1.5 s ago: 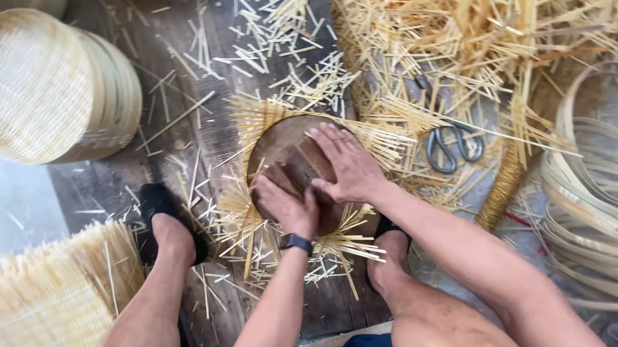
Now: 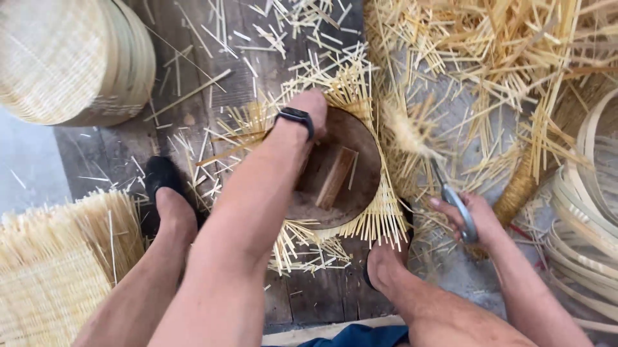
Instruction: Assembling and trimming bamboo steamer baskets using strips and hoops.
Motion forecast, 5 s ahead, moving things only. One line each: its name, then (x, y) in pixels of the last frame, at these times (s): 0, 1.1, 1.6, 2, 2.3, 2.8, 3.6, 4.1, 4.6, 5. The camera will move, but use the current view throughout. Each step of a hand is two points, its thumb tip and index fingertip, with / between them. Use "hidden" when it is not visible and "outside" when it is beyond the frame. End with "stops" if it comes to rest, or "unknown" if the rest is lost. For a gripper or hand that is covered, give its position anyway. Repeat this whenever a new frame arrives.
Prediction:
round dark wooden mold with two handles: (326, 168) (312, 169) (314, 167) (318, 169) (320, 169) (320, 170) (316, 174) (318, 175) (318, 178) (317, 181)
round woven bamboo tray: (326, 170) (313, 169) (315, 168) (318, 169) (320, 169) (320, 170) (316, 174) (318, 175) (318, 178) (317, 181)
large metal scissors: (446, 193) (416, 182) (402, 140) (403, 146) (401, 141) (404, 142) (381, 133) (382, 134) (376, 136) (372, 134)
left hand: (319, 126)/(315, 93) (334, 198)/(325, 154) (334, 197)/(326, 151) (327, 204)/(336, 157) (321, 204)/(337, 164) (315, 206)/(339, 172) (310, 211)/(337, 185) (345, 152)/(281, 157) (354, 173)/(292, 152) (355, 191)/(301, 151)
right hand: (433, 205)/(444, 205) (405, 195)/(421, 183) (403, 150)/(425, 138) (406, 154)/(426, 145) (413, 147)/(430, 146) (427, 159)/(431, 158) (393, 144)/(412, 122) (388, 148)/(411, 127) (390, 138)/(410, 116) (384, 139)/(412, 124)

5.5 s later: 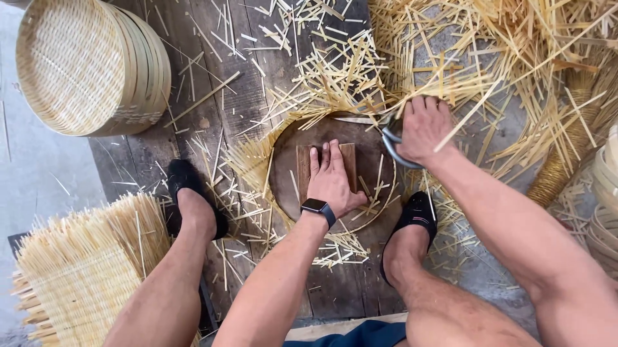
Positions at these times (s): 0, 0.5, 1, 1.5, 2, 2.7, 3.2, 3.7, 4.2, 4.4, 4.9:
round dark wooden mold with two handles: (332, 173) (328, 167) (329, 167) (326, 165) (325, 164) (324, 162) (325, 164) (327, 164) (325, 167) (327, 170) (329, 170)
round woven bamboo tray: (332, 173) (328, 167) (329, 167) (326, 165) (325, 164) (324, 162) (325, 164) (327, 164) (325, 167) (327, 170) (329, 170)
large metal scissors: (383, 122) (384, 117) (386, 119) (382, 116) (386, 116) (406, 128) (410, 132) (407, 127) (409, 127) (402, 119) (471, 116)
left hand: (366, 197)/(329, 140) (347, 202)/(341, 143) (337, 195)/(351, 154) (333, 200)/(355, 166) (331, 201)/(351, 179) (363, 155)/(301, 144) (364, 171)/(308, 142) (360, 191)/(319, 141) (349, 208)/(329, 149) (350, 209)/(330, 151) (352, 173)/(341, 147)
right hand: (402, 132)/(418, 108) (392, 133)/(417, 110) (398, 134)/(420, 112) (393, 133)/(415, 110) (408, 139)/(418, 112) (429, 138)/(435, 133) (420, 138)/(440, 136) (426, 137)/(436, 127) (428, 143)/(438, 133) (409, 139)/(432, 123) (467, 139)/(484, 143)

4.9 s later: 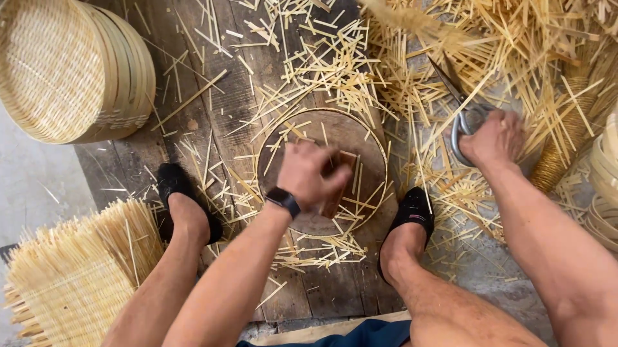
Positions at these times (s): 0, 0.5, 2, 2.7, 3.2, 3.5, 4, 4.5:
round dark wooden mold with two handles: (322, 172) (338, 166) (337, 150) (336, 145) (335, 151) (353, 151) (389, 185) (359, 176)
round woven bamboo tray: (322, 172) (335, 162) (338, 149) (337, 145) (319, 131) (342, 128) (236, 127) (311, 133)
left hand: (345, 175)/(333, 148) (365, 116)/(353, 110) (290, 187)/(289, 189) (271, 172)/(270, 171) (293, 186)/(267, 158) (313, 178)/(297, 139) (137, 145)/(169, 167) (221, 123)/(243, 126)
right hand: (462, 134)/(479, 137) (388, 161)/(394, 160) (398, 164)/(406, 159) (388, 158)/(402, 140) (331, 157)/(335, 137) (347, 164)/(343, 146) (410, 195)/(396, 179) (420, 185)/(408, 185)

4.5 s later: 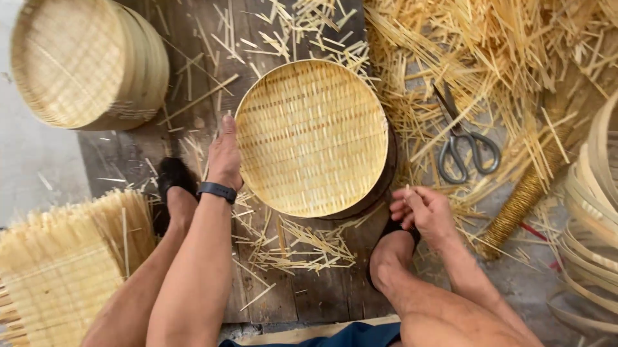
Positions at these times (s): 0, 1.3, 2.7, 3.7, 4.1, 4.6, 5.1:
round woven bamboo tray: (311, 138) (291, 119) (46, 87) stops
square woven bamboo mat: (53, 284) (53, 284) (53, 284) (10, 316) (4, 323) (1, 322) outside
left hand: (228, 118)/(246, 125) (260, 196)/(278, 181) (136, 276)/(112, 280) (72, 323)/(70, 315) (65, 327)/(61, 322) (44, 329)/(52, 328) (85, 267)/(84, 241)
right hand: (408, 195)/(396, 196) (377, 218)/(372, 217) (361, 191)/(359, 204) (341, 221)/(339, 220) (340, 218)/(337, 218) (346, 212)/(344, 212) (366, 194)/(363, 195)

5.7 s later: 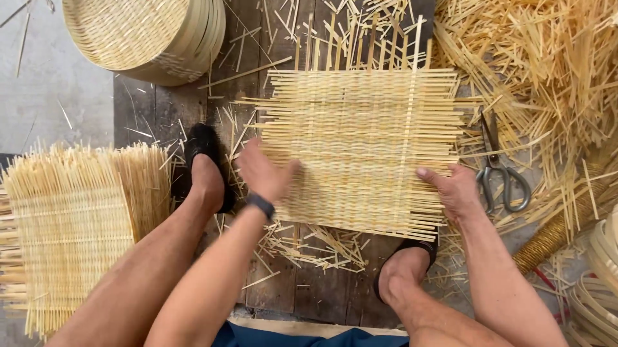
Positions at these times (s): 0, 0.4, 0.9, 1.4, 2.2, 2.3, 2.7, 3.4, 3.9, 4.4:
square woven bamboo mat: (355, 149) (351, 151) (358, 148) (371, 149) stops
thin bamboo hoop: hidden hidden hidden hidden (577, 146) (511, 157) (444, 116) (402, 123) (368, 137) (366, 140)
left hand: (300, 157)/(265, 137) (286, 153)/(271, 145) (335, 210)/(366, 154) (340, 215)/(372, 164) (396, 62)/(384, 89) (367, 62)/(397, 93) (291, 109)/(322, 118) (292, 101)/(299, 120) (298, 124)/(293, 120) (303, 143)/(297, 138)
right hand: (418, 172)/(421, 165) (415, 174)/(424, 165) (419, 173)/(426, 166) (581, 184)/(585, 184) outside outside outside (550, 120)/(513, 118) (446, 141)/(451, 129) (434, 146)/(443, 138)

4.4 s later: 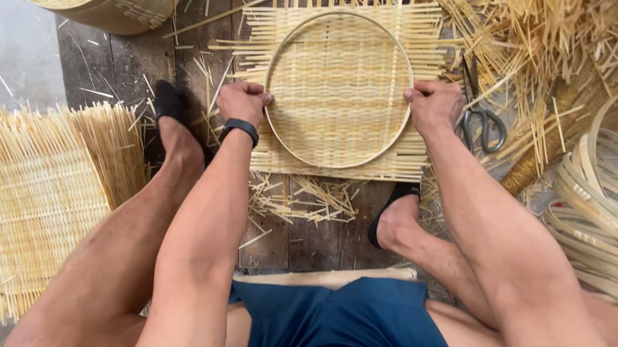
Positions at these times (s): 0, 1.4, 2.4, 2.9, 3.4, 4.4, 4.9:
square woven bamboo mat: (338, 92) (338, 92) (348, 86) (346, 94) (342, 98) (337, 94) (355, 83)
thin bamboo hoop: (339, 90) (347, 96) (348, 99) (345, 105) (341, 108) (334, 94) (350, 88)
left hand: (270, 97)/(262, 91) (289, 65)/(274, 62) (351, 14)/(335, 34) (354, 22)/(339, 38) (313, 26)/(302, 51) (260, 68)/(255, 86) (262, 70)/(267, 86)
right hand: (408, 92)/(416, 83) (342, 136)/(367, 83) (363, 23)/(364, 24) (398, 32)/(392, 71) (392, 37)/(391, 76) (455, 124)/(453, 119) (418, 115)/(430, 113)

